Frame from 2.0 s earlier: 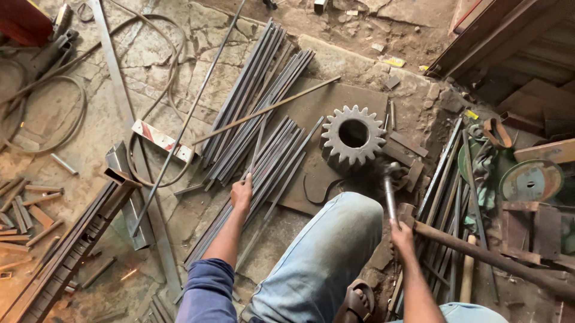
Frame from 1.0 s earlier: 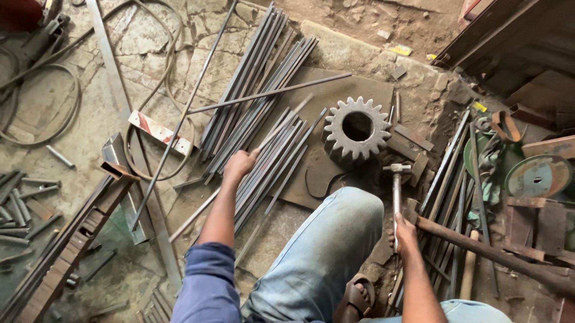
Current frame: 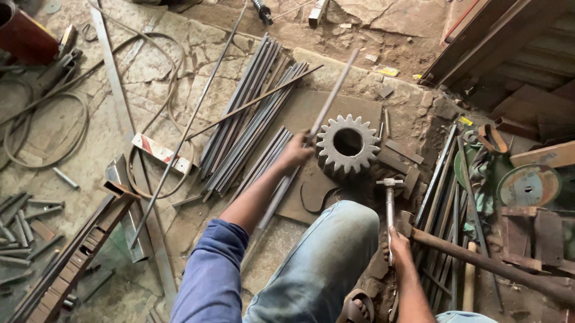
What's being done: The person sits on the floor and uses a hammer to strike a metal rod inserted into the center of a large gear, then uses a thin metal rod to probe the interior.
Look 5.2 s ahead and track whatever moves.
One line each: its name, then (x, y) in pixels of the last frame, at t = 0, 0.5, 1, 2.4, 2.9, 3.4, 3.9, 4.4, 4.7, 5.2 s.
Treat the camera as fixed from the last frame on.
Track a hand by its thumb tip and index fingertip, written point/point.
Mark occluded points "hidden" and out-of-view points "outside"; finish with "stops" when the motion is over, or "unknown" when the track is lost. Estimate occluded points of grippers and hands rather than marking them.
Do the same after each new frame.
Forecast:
metal-handled hammer: (390, 209) (390, 214) (386, 230) (422, 167) (384, 161) (376, 177) (365, 165) (388, 182) (447, 157) (409, 146)
thin square steel rod: (310, 137) (359, 152) (396, 133) (364, 142) (360, 142) (378, 154) (392, 143) (359, 163) (356, 148) (348, 162)
left hand: (312, 150)/(309, 137) (355, 161)/(364, 165) (398, 166)/(420, 167) (326, 198)/(327, 209) (319, 202)/(317, 211) (370, 178)/(376, 195) (392, 161)/(407, 172) (357, 167)/(360, 175) (321, 195)/(321, 200) (306, 210)/(307, 216)
right hand: (392, 224)/(384, 231) (391, 229)/(384, 237) (387, 224)/(379, 231) (410, 211)/(401, 211) (381, 203)/(388, 197) (380, 222)/(386, 217) (390, 219)/(392, 214) (395, 217)/(389, 234) (418, 206)/(403, 213) (397, 190)/(391, 203)

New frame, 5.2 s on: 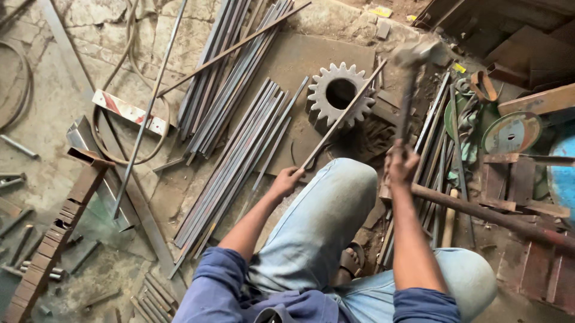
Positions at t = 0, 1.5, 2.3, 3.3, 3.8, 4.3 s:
metal-handled hammer: (407, 94) (389, 167) (385, 170) (396, 171) (384, 180) (382, 176)
thin square steel rod: (341, 118) (306, 132) (305, 130) (316, 127) (312, 124) (323, 4)
left hand: (302, 171)/(303, 177) (276, 199)/(271, 201) (276, 199)/(271, 200) (284, 194)/(279, 194) (302, 158)/(298, 155) (327, 36)/(330, 37)
right hand: (395, 142)/(389, 156) (379, 177)/(389, 168) (387, 162)/(392, 160) (399, 166)/(404, 165) (393, 184)/(396, 180) (394, 185)/(398, 180)

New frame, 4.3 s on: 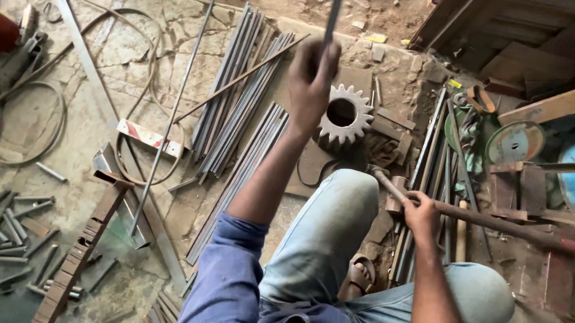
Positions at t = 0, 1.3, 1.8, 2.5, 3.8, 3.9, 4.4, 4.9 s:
metal-handled hammer: (392, 188) (394, 189) (390, 187) (390, 186) (391, 185) (391, 192) (399, 164) (366, 114)
thin square steel rod: (331, 27) (373, 98) (372, 95) (373, 92) (370, 72) (370, 73) (347, 106) (316, 148)
left hand: (334, 55)/(337, 55) (396, 134)/(405, 134) (401, 136)/(407, 127) (399, 132)/(408, 121) (375, 92)/(391, 103) (369, 92)/(384, 102) (312, 161)/(313, 163) (281, 196)/(284, 205)
right hand: (404, 198)/(408, 193) (408, 192)/(410, 188) (408, 192)/(410, 189) (405, 189)/(408, 185) (404, 191)/(404, 188) (404, 192)/(401, 189) (393, 192)/(389, 197) (380, 138)/(384, 131)

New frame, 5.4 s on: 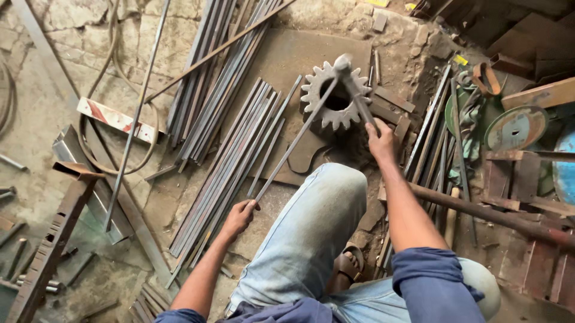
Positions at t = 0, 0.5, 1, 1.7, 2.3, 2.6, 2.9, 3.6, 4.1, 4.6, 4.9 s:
metal-handled hammer: (357, 95) (381, 42) (377, 135) (494, 157) outside outside outside (377, 199) (375, 202) (370, 199) (367, 199)
thin square steel rod: (295, 144) (293, 137) (305, 117) (397, 30) (386, 69) (366, 67) (376, 60) (314, 78) (391, 30) (382, 60) (378, 73)
left hand: (254, 202)/(258, 211) (251, 201)/(255, 210) (265, 184)/(267, 189) (373, 75)/(378, 84) (385, 75)/(381, 91) (370, 69)/(367, 87) (380, 65)/(373, 84) (320, 39)/(334, 37) (410, 3)/outside (376, 109)/(381, 88) (375, 105)/(378, 94)
right hand: (372, 115)/(375, 110) (375, 87)/(372, 94) (377, 162)/(376, 164) (476, 180)/(461, 174) outside outside (568, 66)/(559, 70) (369, 184)/(369, 189) (368, 189)/(366, 193) (363, 189)/(362, 191) (358, 191)/(359, 195)

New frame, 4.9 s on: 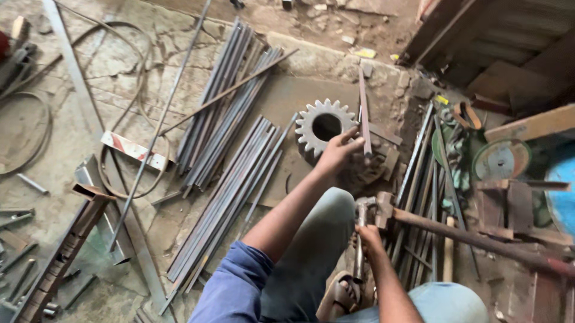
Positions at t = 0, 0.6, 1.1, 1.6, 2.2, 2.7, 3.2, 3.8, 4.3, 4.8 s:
metal-handled hammer: (361, 231) (362, 235) (362, 238) (404, 168) (369, 135) (382, 199) stops
thin square steel rod: (364, 112) (380, 98) (366, 99) (321, 148) (307, 176) (259, 119) hidden hidden hidden hidden
thin square steel rod: hidden hidden hidden hidden hidden hidden hidden (228, 179) (245, 148) (247, 115)
left hand: (361, 140)/(364, 130) (384, 119)/(402, 126) (361, 117)/(377, 125) (279, 206)/(279, 217) (261, 238)/(261, 249) (236, 180)/(231, 181) (232, 190)/(221, 179) (203, 213)/(196, 215) (225, 193)/(221, 201) (240, 147)/(235, 156)
right hand: (353, 223)/(354, 227) (357, 229)/(355, 231) (355, 230)/(352, 230) (396, 183)/(395, 188) (362, 159)/(367, 167) (374, 213)/(374, 225) stops

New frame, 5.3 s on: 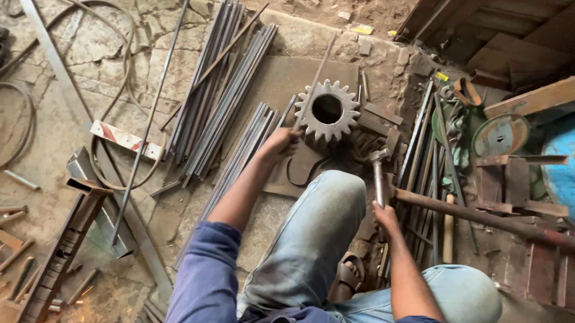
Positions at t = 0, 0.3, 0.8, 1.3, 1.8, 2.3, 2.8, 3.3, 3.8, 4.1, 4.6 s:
metal-handled hammer: (378, 179) (378, 177) (379, 179) (384, 161) (409, 107) (406, 80) (356, 143) (360, 166) (358, 155) (386, 122) (361, 101)
thin square steel rod: (313, 90) (354, 87) (361, 77) (333, 97) (337, 91) (332, 95) (329, 103) (347, 82) (335, 100) (334, 96) (320, 111)
left hand: (301, 132)/(298, 137) (348, 117)/(357, 112) (364, 101)/(374, 111) (324, 141)/(325, 153) (317, 144)/(318, 152) (307, 152)/(308, 164) (311, 152)/(313, 162) (348, 102)/(366, 107) (329, 108)/(343, 115) (307, 148)/(309, 158) (291, 172)/(293, 183)
right hand: (371, 197)/(371, 209) (372, 198)/(372, 210) (374, 201)/(373, 211) (382, 191)/(378, 202) (381, 153)/(375, 146) (382, 131)/(377, 130) (362, 174)/(363, 181) (363, 180)/(366, 190) (368, 181)/(362, 199) (384, 167)/(376, 177) (364, 138)/(362, 152)

